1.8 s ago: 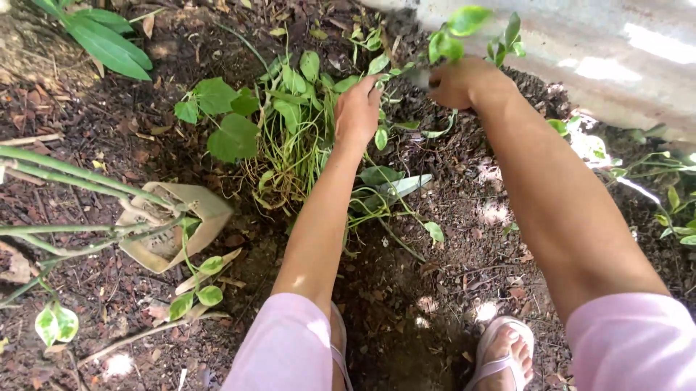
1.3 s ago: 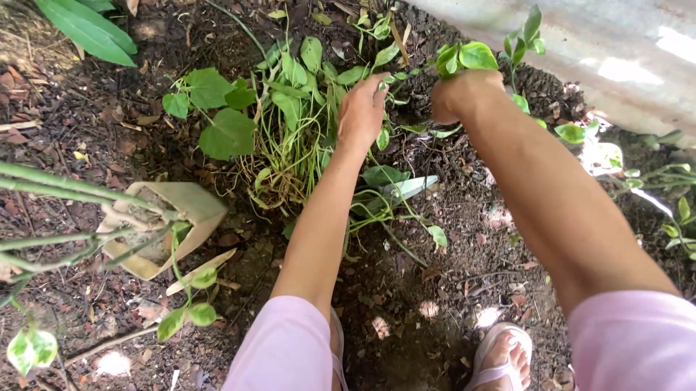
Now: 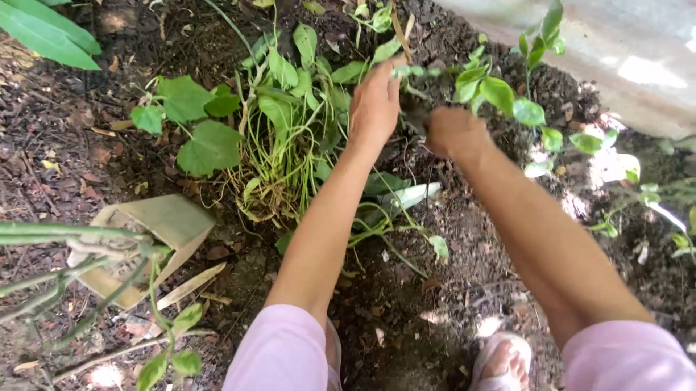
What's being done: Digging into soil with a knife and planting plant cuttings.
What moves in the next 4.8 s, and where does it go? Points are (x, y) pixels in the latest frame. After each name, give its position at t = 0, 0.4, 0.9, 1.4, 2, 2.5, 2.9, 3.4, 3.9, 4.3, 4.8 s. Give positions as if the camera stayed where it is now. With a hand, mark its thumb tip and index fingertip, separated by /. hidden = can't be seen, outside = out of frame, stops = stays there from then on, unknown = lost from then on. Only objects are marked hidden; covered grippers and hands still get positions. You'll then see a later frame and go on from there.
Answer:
knife with black handle: (420, 121) (422, 108) (419, 124) (427, 129) (436, 134) (448, 161) (430, 138) (393, 136) (456, 102) (353, 140) (359, 156)
leafy variegated cutting: (446, 76) (444, 75) (430, 88) (403, 42) (448, 105) (453, 80) (416, 5) (398, 30) (404, 17) outside (401, 4)
left hand: (397, 82)/(402, 70) (385, 69)/(391, 47) (377, 78)/(381, 58) (378, 70)/(379, 57) (393, 87)/(407, 61) (399, 75)/(399, 61) (382, 48)/(371, 59) (370, 61)/(361, 59) (375, 52)/(367, 47) (332, 42)/(330, 41) (382, 36)/(376, 34)
right hand: (434, 146)/(432, 135) (441, 138)/(435, 128) (437, 149)/(441, 137) (456, 70)/(463, 55) (429, 148)/(451, 142) (431, 169)/(442, 153) (426, 145)/(423, 146) (388, 135)/(394, 129) (454, 106)/(454, 93) (347, 158)/(362, 142) (379, 140)/(387, 120)

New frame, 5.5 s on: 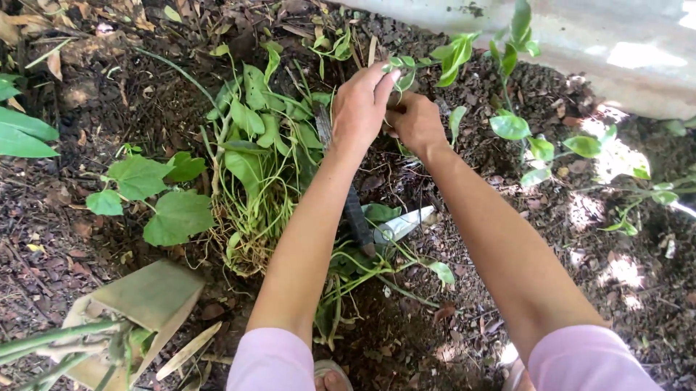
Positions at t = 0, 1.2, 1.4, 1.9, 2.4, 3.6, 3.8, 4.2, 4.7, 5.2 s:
leafy variegated cutting: (430, 62) (408, 76) (410, 82) (415, 65) (416, 110) (359, 128) stops
left hand: (392, 73)/(386, 60) (378, 87)/(376, 76) (382, 92)/(381, 80) (389, 97)/(386, 89) (380, 100)/(373, 87) (353, 131)/(347, 98) (354, 118)/(346, 97) (413, 137)/(412, 119) (443, 159)/(422, 156) (323, 197)/(322, 188)
right hand: (385, 114)/(383, 108) (420, 93)/(410, 56) (408, 110)/(398, 94) (363, 147)/(358, 132) (386, 156)/(402, 107) (435, 116)/(440, 69) (525, 99)/(541, 35) (625, 113)/(636, 46) (633, 69)/(621, 86) (486, 87)/(485, 127)

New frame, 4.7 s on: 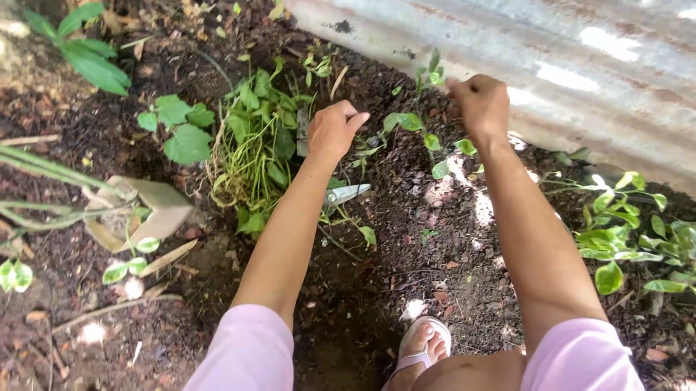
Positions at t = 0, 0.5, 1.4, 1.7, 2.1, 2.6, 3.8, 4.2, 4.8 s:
knife with black handle: (303, 136) (303, 136) (302, 145) (304, 145) (310, 168) (329, 157) (300, 164) (276, 184) (253, 251)
bunch of vine cuttings with roots: (256, 147) (256, 147) (256, 138) (261, 138) (268, 138) (265, 132) (271, 141) (242, 152) (234, 200)
left hand: (365, 119)/(355, 117) (296, 127)/(297, 124) (273, 147)/(267, 130) (267, 162)/(268, 135) (253, 136)/(246, 120) (301, 166)/(276, 137) (268, 148)/(238, 135) (240, 165)/(197, 146) (220, 223)/(186, 194)
right hand: (449, 85)/(451, 96) (380, 75)/(384, 101) (300, 149)/(304, 134) (299, 169)/(312, 130) (296, 163)/(296, 129) (308, 152)/(300, 130) (287, 156)/(281, 125) (259, 175)/(255, 132) (237, 236)/(241, 189)

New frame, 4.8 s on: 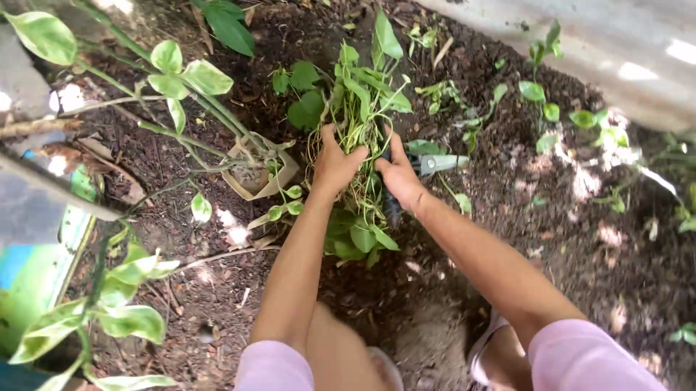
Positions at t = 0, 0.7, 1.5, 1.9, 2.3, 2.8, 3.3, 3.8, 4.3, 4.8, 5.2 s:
knife with black handle: (387, 179) (482, 232) outside outside outside outside (581, 265) (561, 226) (503, 225) (565, 275) (563, 277)
bunch of vine cuttings with roots: (359, 141) (456, 169) outside outside outside outside outside stops
left hand: (363, 150)/(332, 125) (489, 189)/(461, 149) outside outside outside outside (539, 207)/(533, 185) (464, 164)/(463, 150) (420, 179)/(421, 163) (414, 179)/(418, 168) (436, 179)/(443, 157)
right hand: (375, 164)/(381, 123) (491, 211)/(520, 164) outside outside outside outside (619, 301)/(610, 257) (580, 269)/(586, 235) (524, 256)/(519, 230) (584, 305)/(586, 270) (589, 258)/(572, 244)

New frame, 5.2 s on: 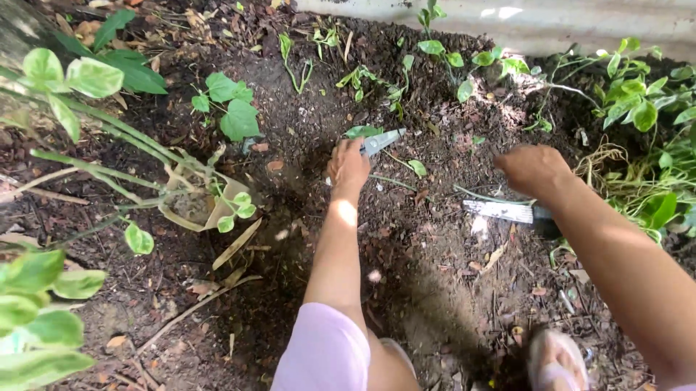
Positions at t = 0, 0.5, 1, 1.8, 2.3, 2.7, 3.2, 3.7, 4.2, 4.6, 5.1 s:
knife with black handle: (522, 214) (522, 214) (522, 214) (522, 214) (522, 214) (522, 214) (509, 209) (510, 221) (517, 218) (516, 200) (515, 63)
left hand: (364, 164)/(363, 143) (343, 129)/(333, 105) (291, 111)/(269, 92) (328, 87)/(322, 65) (379, 51)/(380, 26) (469, 77)/(488, 68) (462, 117)/(490, 104) (461, 103)/(486, 97) (470, 106)/(492, 94) (479, 115)/(516, 96) (439, 50)/(459, 37)
right hand: (515, 176)/(498, 171) (474, 97)/(460, 83) (432, 92)/(418, 85) (390, 78)/(377, 59) (434, 53)/(436, 28) (532, 115)/(512, 98) (515, 207)/(513, 193) (518, 217)/(516, 202) (531, 220)/(525, 212) (526, 202)/(525, 205) (531, 74)/(529, 69)

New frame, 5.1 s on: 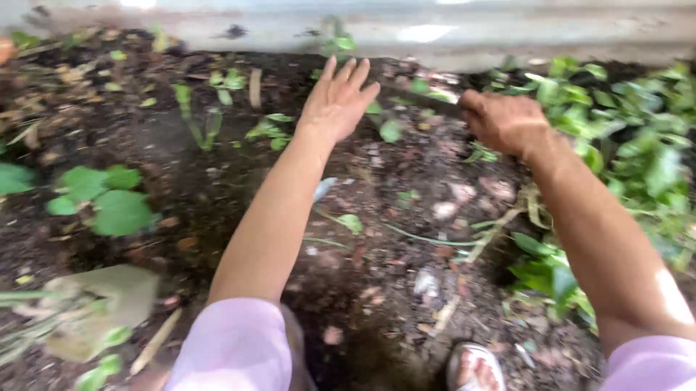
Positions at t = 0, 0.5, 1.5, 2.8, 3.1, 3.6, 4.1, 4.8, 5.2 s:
knife with black handle: (446, 106) (281, 91) (262, 102) (262, 95) (251, 75) (255, 104) (243, 72) (260, 109) (270, 105)
V-shaped stem cutting with one leaf: (199, 122) (199, 122) (235, 99) (234, 76) (219, 62) (224, 94) (208, 70) (227, 80) (229, 76)
left hand: (355, 98)/(377, 79) (192, 87)/(197, 68) (248, 120)/(246, 114) (240, 97)/(235, 94) (227, 79)/(221, 73) (227, 104)/(225, 104) (214, 83)/(210, 79) (230, 91)/(227, 86) (232, 90)/(229, 86)
right hand: (465, 119)/(464, 110) (304, 100)/(294, 95) (276, 117)/(273, 110) (279, 101)/(286, 100) (265, 76)/(270, 74) (271, 112)/(279, 110) (254, 83)/(256, 75) (272, 129)/(266, 110) (274, 122)/(269, 106)

